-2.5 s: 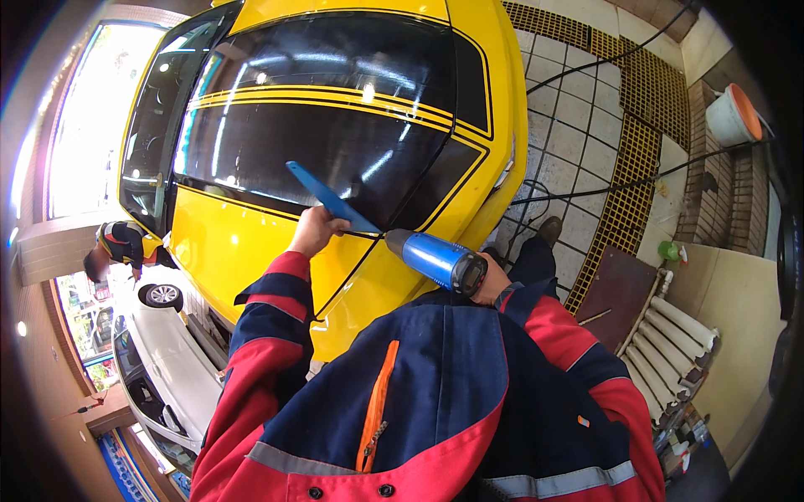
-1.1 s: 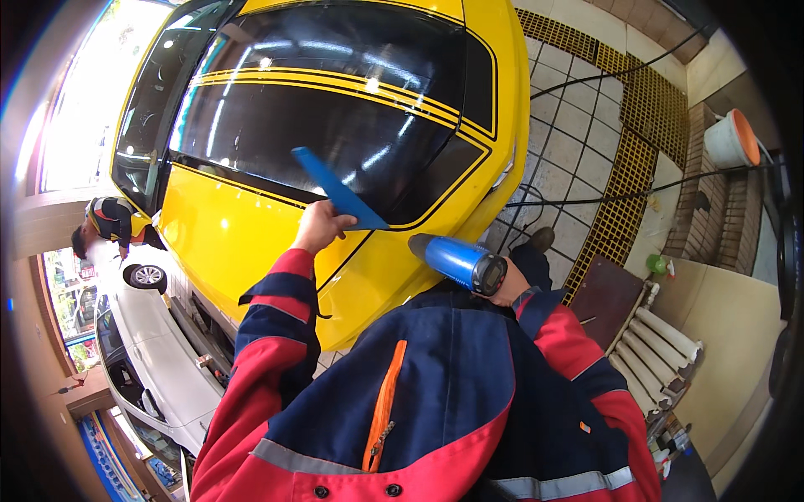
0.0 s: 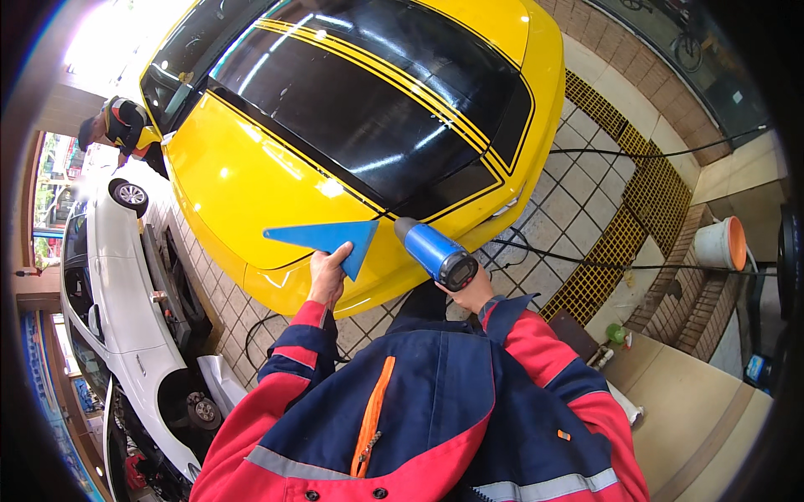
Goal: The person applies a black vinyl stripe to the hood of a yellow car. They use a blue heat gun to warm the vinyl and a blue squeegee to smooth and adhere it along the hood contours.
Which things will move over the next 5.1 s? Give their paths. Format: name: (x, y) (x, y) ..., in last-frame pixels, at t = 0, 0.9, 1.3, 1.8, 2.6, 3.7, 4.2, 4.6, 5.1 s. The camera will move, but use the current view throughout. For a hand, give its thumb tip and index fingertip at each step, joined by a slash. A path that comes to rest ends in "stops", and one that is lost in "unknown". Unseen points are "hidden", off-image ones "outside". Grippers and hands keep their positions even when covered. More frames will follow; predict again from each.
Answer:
blue heat gun: (436, 252) (463, 275) (465, 273) (466, 268) (482, 229) (492, 216) stops
blue triangular squeegee: (332, 238) (344, 201) (333, 204) (360, 202) (382, 157) (396, 141) (375, 114) (372, 119) (404, 150)
left hand: (348, 243)/(346, 235) (358, 216)/(350, 215) (354, 212)/(349, 205) (375, 219)/(366, 219) (406, 167)/(396, 165) (420, 151)/(411, 153) (397, 125)/(389, 128) (392, 130)/(391, 129) (414, 144)/(428, 130)
right hand: (440, 285)/(444, 266) (461, 308)/(468, 287) (465, 309)/(470, 282) (462, 301)/(471, 277) (471, 258)/(482, 241) (479, 243)/(490, 227) (480, 238)/(484, 226) (480, 237)/(488, 225) (483, 236)/(493, 222)

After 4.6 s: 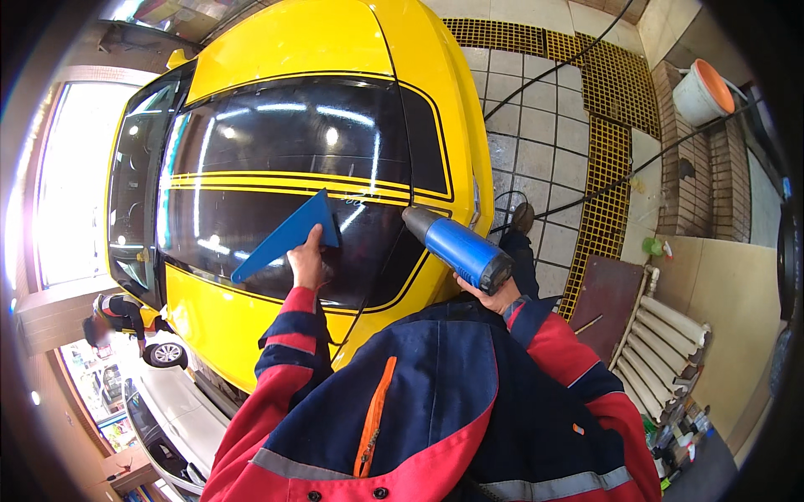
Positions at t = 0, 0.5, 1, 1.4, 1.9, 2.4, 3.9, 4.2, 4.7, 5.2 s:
blue heat gun: (459, 248) (461, 248) (465, 240) (438, 235) (434, 234) (441, 227) (488, 204) (501, 201) (497, 207) (503, 204)
blue triangular squeegee: (295, 232) (336, 251) (335, 258) (359, 277) (314, 246) (324, 233) (345, 207) (395, 217) (373, 212) (391, 222)
left hand: (318, 230)/(318, 227) (342, 238)/(345, 216) (349, 243)/(342, 228) (377, 281)/(356, 269) (323, 246)/(308, 234) (328, 224)/(318, 220) (332, 217)/(335, 186) (381, 224)/(383, 193) (360, 218)/(355, 187) (388, 226)/(386, 198)
right hand: (457, 283)/(460, 262) (458, 283)/(462, 258) (462, 275)/(463, 256) (441, 270)/(443, 249) (438, 272)/(440, 248) (444, 263)/(443, 247) (481, 237)/(482, 223) (495, 234)/(495, 216) stops

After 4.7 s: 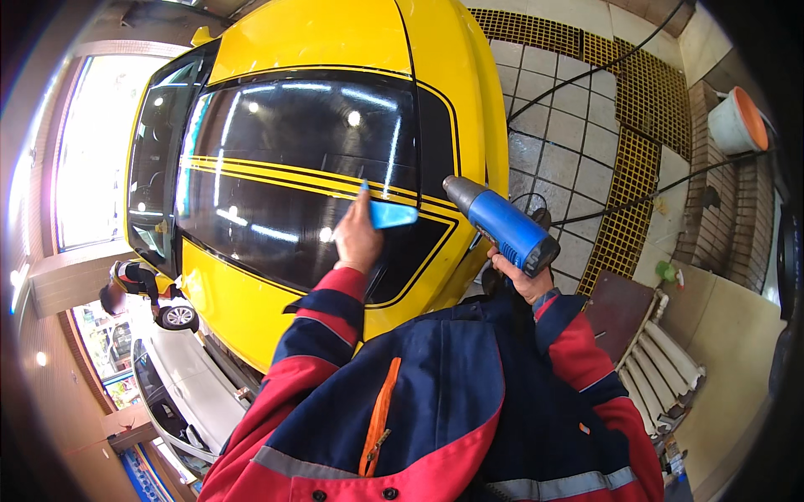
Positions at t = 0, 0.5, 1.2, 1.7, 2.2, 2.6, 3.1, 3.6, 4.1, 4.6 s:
blue heat gun: (502, 225) (509, 222) (500, 239) (450, 273) (463, 262) (468, 264) (455, 261) (460, 260) (456, 264) (468, 260)
blue triangular squeegee: (381, 213) (395, 228) (416, 260) (320, 246) (339, 231) (378, 223) (342, 223) (350, 219) (368, 218) (352, 225)
left hand: (368, 219)/(364, 188) (392, 231)/(392, 204) (416, 260)/(424, 237) (325, 239)/(327, 254) (351, 226)/(347, 244) (390, 230)/(380, 234) (355, 223)/(351, 237) (368, 225)/(362, 232) (385, 227)/(374, 224) (367, 230)/(361, 239)
right hand: (494, 258)/(495, 241) (497, 255)/(501, 238) (489, 271)/(492, 255) (457, 305)/(457, 283) (462, 300)/(469, 272) (465, 300)/(474, 273) (453, 296)/(458, 273) (459, 295)/(463, 275) (457, 296)/(463, 277) (465, 296)/(472, 271)

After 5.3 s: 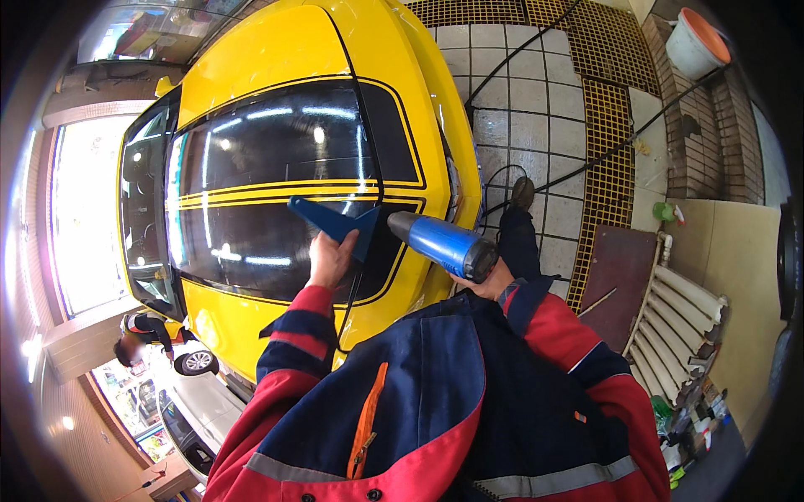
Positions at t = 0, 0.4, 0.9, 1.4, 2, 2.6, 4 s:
blue heat gun: (443, 245) (452, 235) (442, 236) (447, 236) (448, 232) stops
blue triangular squeegee: (340, 223) (313, 248) (328, 246) (328, 237) (338, 234) (305, 258) (316, 232)
left hand: (355, 231)/(347, 234) (329, 243)/(318, 240) (343, 242)/(338, 219) (343, 236)/(339, 232) (353, 232)/(353, 222) (309, 244)/(298, 215) (380, 210)/(331, 185)
right hand: (450, 278)/(452, 252) (455, 269)/(458, 245) (446, 273)/(453, 241) (450, 269)/(455, 241) (449, 266)/(455, 241) (449, 263)/(456, 237) (454, 266)/(461, 238)

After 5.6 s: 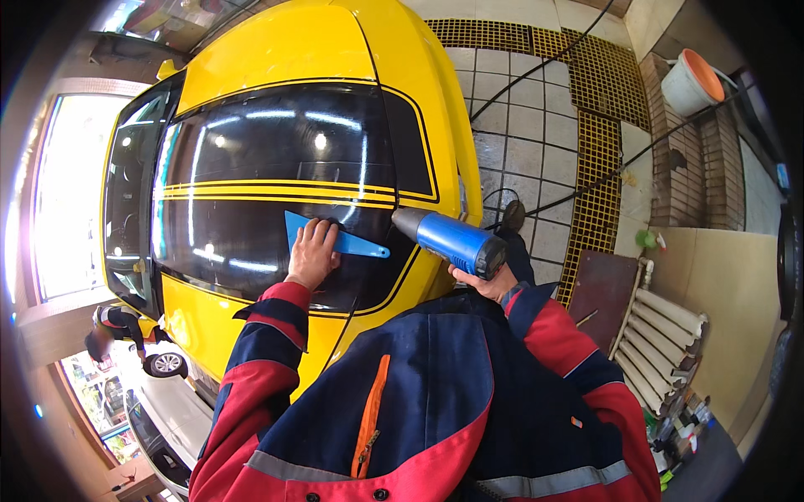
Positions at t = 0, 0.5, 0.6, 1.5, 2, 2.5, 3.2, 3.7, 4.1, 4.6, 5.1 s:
blue heat gun: (450, 241) (438, 251) (437, 252) (436, 252) (446, 253) (451, 252) (435, 254) (466, 234) (498, 185) (438, 126) (417, 134)
blue triangular squeegee: (327, 238) (333, 244) (347, 259) (328, 239) (336, 232) (338, 235) (328, 235) (409, 286) (485, 214) (489, 164) (494, 137)
left hand: (334, 251)/(335, 226) (326, 237)/(327, 233) (343, 258)/(343, 254) (345, 238)/(342, 227) (351, 231)/(344, 226) (348, 232)/(345, 228) (344, 232)/(337, 230) (426, 294)/(416, 285) (481, 224)/(490, 213) (467, 151)/(454, 145) (467, 127)/(432, 141)
right hand: (451, 277)/(455, 251) (441, 285)/(449, 257) (439, 285)/(446, 258) (438, 284)/(443, 259) (445, 286)/(450, 262) (450, 287)/(458, 260) (437, 285)/(442, 262) (468, 269)/(468, 249) (506, 219)/(497, 199) (465, 159)/(457, 161) (469, 130)/(454, 129)

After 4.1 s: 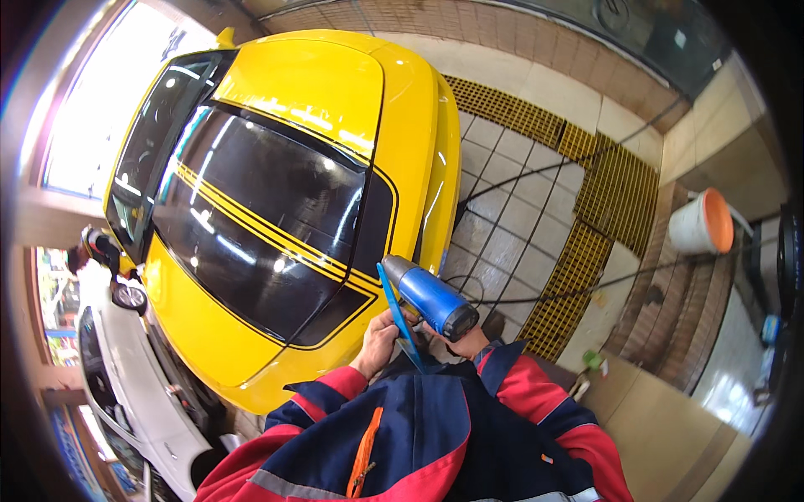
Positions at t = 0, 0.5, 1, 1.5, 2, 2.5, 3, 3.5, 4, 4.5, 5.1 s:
blue heat gun: (428, 297) (395, 232) (371, 238) (359, 286) (393, 297) (416, 218) (429, 205) (418, 206) (414, 224) (411, 228) (409, 234)
blue triangular squeegee: (402, 321) (418, 289) (428, 273) (428, 242) (410, 139) (330, 144) (338, 171) (323, 172) (333, 189) (330, 198) (320, 203)
left hand: (398, 326)/(410, 319) (402, 269)/(400, 255) (406, 253)/(382, 246) (392, 252)/(381, 272) (429, 282)/(414, 281) (434, 194)/(430, 202) (442, 180)/(438, 189) (432, 185)/(430, 189) (425, 202)/(424, 204) (421, 206)/(419, 207) (415, 210)/(413, 212)
right hand: (422, 329)/(424, 308) (406, 269)/(404, 264) (410, 253)/(402, 245) (439, 250)/(439, 253) (394, 142)/(394, 144) (331, 152)/(320, 158) (340, 175)/(333, 184) (326, 178)/(316, 189) (338, 194)/(329, 206) (334, 202)/(326, 215) (327, 209)/(317, 221)

